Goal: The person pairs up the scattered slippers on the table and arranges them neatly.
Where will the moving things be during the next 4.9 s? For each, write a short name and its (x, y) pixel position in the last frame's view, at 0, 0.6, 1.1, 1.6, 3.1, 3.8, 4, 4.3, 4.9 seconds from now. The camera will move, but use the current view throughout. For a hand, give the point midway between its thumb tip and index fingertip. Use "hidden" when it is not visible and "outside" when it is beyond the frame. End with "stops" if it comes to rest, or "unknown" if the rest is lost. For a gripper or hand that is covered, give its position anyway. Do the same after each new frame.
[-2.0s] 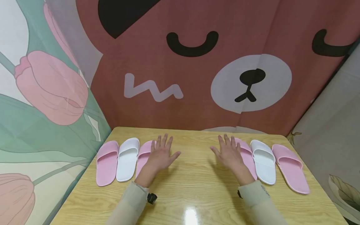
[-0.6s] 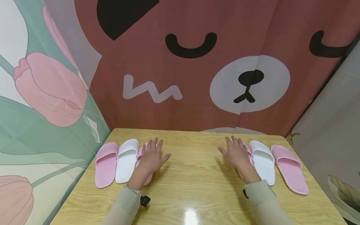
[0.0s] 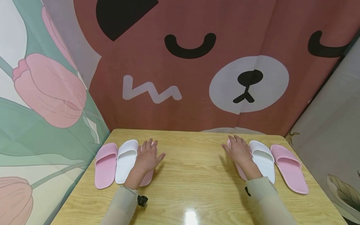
right hand: (228, 140) (229, 139) (231, 141) (232, 142) stops

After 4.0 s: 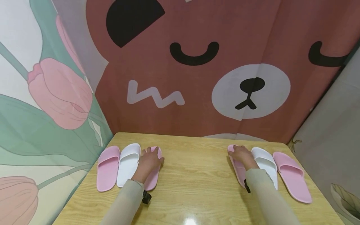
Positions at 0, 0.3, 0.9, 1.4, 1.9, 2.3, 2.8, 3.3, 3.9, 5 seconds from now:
pink slipper: (151, 167) (152, 167) (152, 167) (155, 165) (159, 163) (160, 161) (164, 159) (168, 158) (174, 156) (179, 155)
pink slipper: (240, 166) (240, 165) (239, 165) (238, 164) (233, 163) (232, 162) (228, 161) (226, 160) (222, 159) (215, 158)
left hand: (161, 153) (162, 153) (161, 153) (164, 151) (167, 149) (169, 146) (173, 145) (177, 143) (182, 142) (188, 141)
right hand: (234, 149) (234, 149) (235, 149) (233, 147) (229, 145) (227, 144) (224, 144) (222, 143) (218, 142) (211, 141)

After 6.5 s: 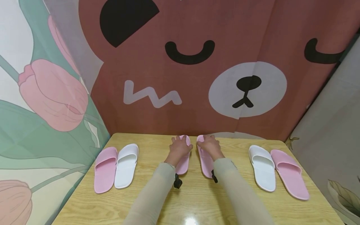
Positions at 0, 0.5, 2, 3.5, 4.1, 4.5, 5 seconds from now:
left hand: (190, 140) (192, 141) (191, 143) (188, 142) (186, 140) (184, 140) (182, 140)
right hand: (202, 139) (201, 139) (199, 141) (203, 141) (209, 137) (212, 135) (215, 136)

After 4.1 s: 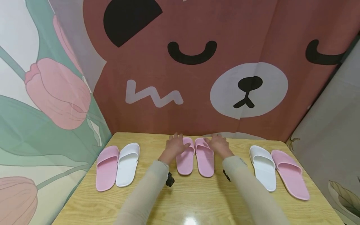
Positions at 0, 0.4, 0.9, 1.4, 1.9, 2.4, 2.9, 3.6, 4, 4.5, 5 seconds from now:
left hand: (187, 139) (186, 139) (183, 139) (180, 139) (174, 140) (169, 140) (161, 141) (153, 143) (150, 143) (147, 144) (145, 145)

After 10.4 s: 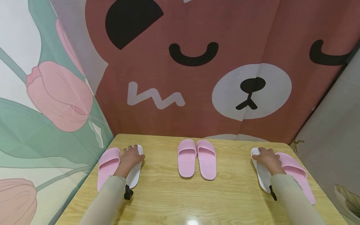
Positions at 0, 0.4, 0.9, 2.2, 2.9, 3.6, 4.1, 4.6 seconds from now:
white slipper: (133, 166) (133, 166) (133, 166) (136, 164) (139, 162) (141, 161) (142, 161) (144, 160)
white slipper: (264, 170) (264, 169) (262, 168) (251, 162) (243, 158) (237, 156) (231, 155) (226, 153)
left hand: (140, 152) (140, 152) (140, 151) (144, 148) (146, 147) (148, 146) stops
right hand: (258, 153) (259, 152) (258, 151) (245, 144) (237, 142) (231, 140) (225, 138) (220, 137)

